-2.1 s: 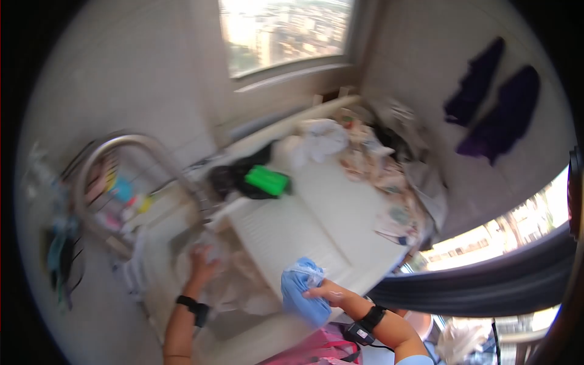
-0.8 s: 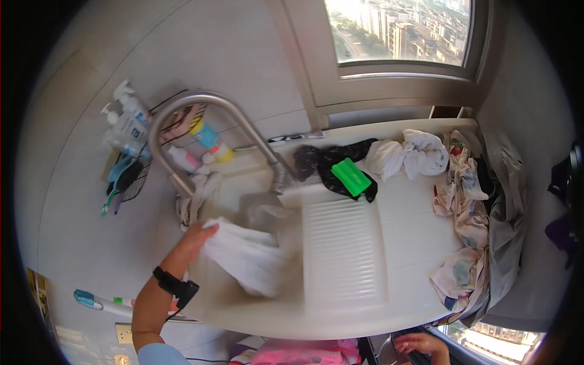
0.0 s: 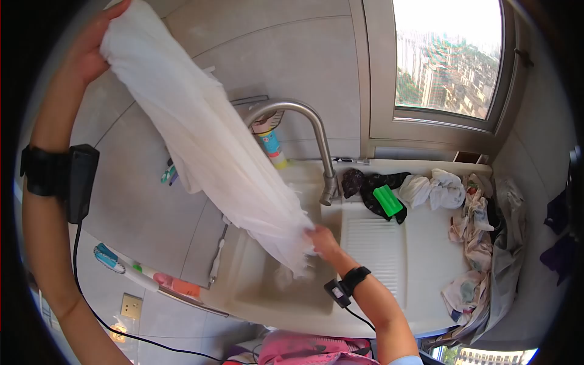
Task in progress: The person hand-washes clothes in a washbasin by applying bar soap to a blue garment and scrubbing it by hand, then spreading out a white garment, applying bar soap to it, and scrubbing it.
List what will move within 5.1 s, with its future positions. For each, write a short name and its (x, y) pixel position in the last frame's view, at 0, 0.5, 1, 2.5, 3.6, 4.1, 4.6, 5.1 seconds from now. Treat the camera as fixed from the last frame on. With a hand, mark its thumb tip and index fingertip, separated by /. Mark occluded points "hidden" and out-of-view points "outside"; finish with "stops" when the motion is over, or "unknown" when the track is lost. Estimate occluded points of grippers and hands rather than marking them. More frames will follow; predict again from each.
large white garment: (214, 151) (266, 190) (372, 245) (373, 172) (392, 259) (395, 259) (378, 254) (373, 242)
left hand: (128, 1)/(141, 10) (121, 91)/(132, 98) (275, 247)/(271, 235) (242, 101)/(240, 108) (341, 237)/(339, 233) (321, 281)/(329, 280) (328, 274)/(334, 274) (326, 247)/(338, 249)
right hand: (304, 229)/(309, 222) (425, 142)/(409, 134) (491, 238)/(484, 233) (498, 150)/(492, 150) (438, 233)/(438, 225) (467, 281)/(470, 277) (387, 204)/(394, 191) (376, 207)/(380, 189)

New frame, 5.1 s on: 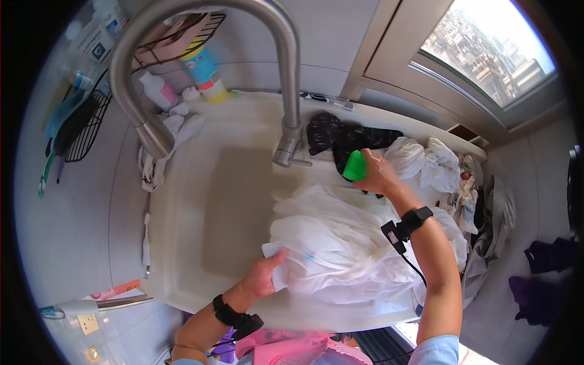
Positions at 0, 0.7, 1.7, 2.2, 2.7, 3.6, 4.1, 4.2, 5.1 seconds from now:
large white garment: (351, 246) (381, 228) (392, 236) (392, 258) (382, 264) (379, 270) (384, 277) (387, 274) (387, 269)
green soap bar: (357, 166) (348, 250) (366, 163) stops
left hand: (283, 250)/(300, 248) (274, 261)/(293, 259) (280, 241)/(291, 233) (320, 248)/(330, 251) (315, 260)/(326, 269) (303, 263)/(316, 263) (271, 261)/(290, 257) (266, 263)/(284, 258) (319, 260)/(338, 262)
right hand: (357, 180)/(365, 152) (353, 270)/(354, 234) (319, 241)/(324, 226) (335, 239)/(334, 246) (323, 251)/(323, 257) (298, 273)/(305, 279) (341, 257)/(345, 272) (331, 270)/(337, 274) (314, 255)/(319, 259)

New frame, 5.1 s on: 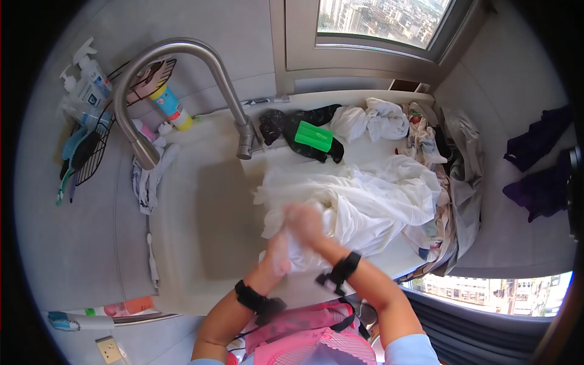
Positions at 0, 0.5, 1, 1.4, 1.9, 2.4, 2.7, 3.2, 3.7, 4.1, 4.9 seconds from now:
left hand: (289, 214)/(307, 213) (292, 228)/(302, 225) (288, 222)/(304, 221) (253, 215)/(281, 214) (277, 220)/(297, 218) (272, 228)/(282, 222) (264, 215)/(275, 213) (291, 226)/(301, 225) (304, 218)/(314, 221) (302, 227)/(309, 229) (274, 223)/(299, 220)
right hand: (284, 212)/(290, 215) (280, 224)/(283, 223) (288, 209)/(294, 214) (312, 200)/(315, 207) (272, 236)/(274, 235) (307, 221)/(310, 217) (311, 209)/(309, 215) (286, 234)/(289, 237) (279, 236)/(289, 241) (294, 209)/(305, 216) (319, 219)/(321, 215)

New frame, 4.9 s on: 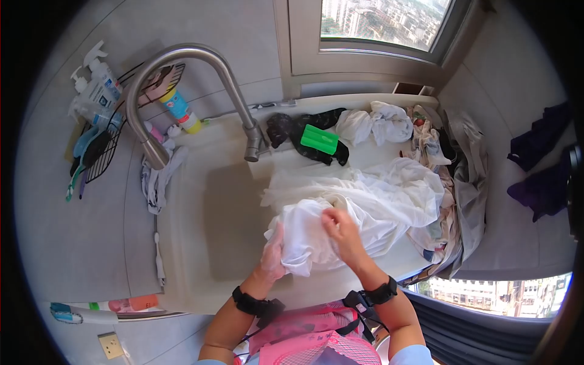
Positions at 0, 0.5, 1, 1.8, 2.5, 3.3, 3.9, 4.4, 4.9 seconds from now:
large white garment: (359, 205) (362, 210) (362, 207) (361, 206) (357, 209) (353, 209) (354, 209) (343, 206) (340, 206)
left hand: (279, 222)/(304, 219) (273, 220)/(280, 214) (290, 216)/(304, 214) (286, 222)/(295, 217) (287, 221)/(301, 221) (291, 228)/(308, 229) (267, 216)/(285, 220) (224, 226)/(229, 226) (255, 207)/(266, 216)
right hand: (323, 219)/(325, 215) (323, 217)/(324, 224) (276, 251)/(290, 256) (280, 231)/(288, 234) (289, 230)/(286, 230) (294, 228)/(296, 230) (315, 219)/(314, 219) (308, 216)/(317, 219) (281, 221)/(285, 220)

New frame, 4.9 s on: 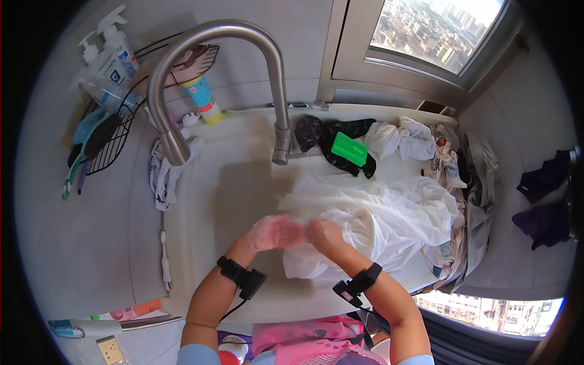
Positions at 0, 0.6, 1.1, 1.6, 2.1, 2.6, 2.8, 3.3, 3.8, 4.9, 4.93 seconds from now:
large white garment: (370, 222) (369, 220) (370, 220) (369, 222) (376, 221) (376, 225) (379, 228) (380, 227) (380, 228) (358, 229) (369, 228)
left hand: (283, 216)/(295, 226) (255, 226)/(263, 231) (233, 231)/(238, 234) (276, 218)/(283, 224) (298, 226)/(296, 225) (291, 220)/(303, 217) (286, 238)/(301, 229) (314, 235)/(327, 234) (282, 229)/(307, 229) (158, 219)/(188, 188) (147, 218)/(179, 180)
right hand: (309, 232)/(312, 230) (320, 230)/(324, 222) (319, 225)/(322, 224) (302, 232)/(304, 230) (331, 227)/(329, 224) (334, 223)/(335, 226) (284, 251)/(294, 252) (301, 235)/(305, 241) (335, 232)/(340, 232) (461, 158)/(452, 149) (470, 155)/(460, 147)

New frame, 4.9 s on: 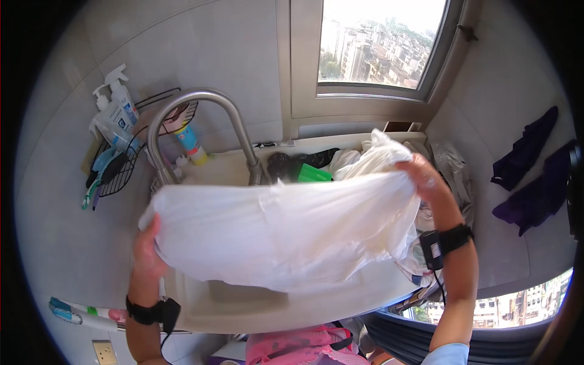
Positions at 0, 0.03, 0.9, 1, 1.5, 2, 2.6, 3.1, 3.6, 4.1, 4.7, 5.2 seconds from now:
large white garment: (287, 228) (289, 223) (330, 223) (319, 238) (284, 241) (317, 199) (357, 156) (367, 148) (338, 233) (341, 245) stops
left hand: (152, 216)/(172, 202) (145, 211)/(166, 195) (105, 82)/(125, 88) (113, 102)/(133, 108) (89, 151)/(108, 147) (64, 153)/(81, 152) (63, 104)/(79, 103) (60, 88)/(77, 87) (145, 244)/(149, 235) (235, 269)/(231, 250) (254, 269)/(254, 264) (272, 247)/(277, 233)
right hand: (393, 162)/(393, 157) (399, 156)/(396, 153) (482, 157)/(477, 159) (469, 177)/(467, 180) (362, 202)/(366, 197) (416, 133)/(409, 134) (490, 97)/(484, 93) (500, 91)/(494, 83) (445, 251)/(445, 244) (422, 249)/(424, 245) (407, 273)/(410, 265) (384, 287)/(385, 281)

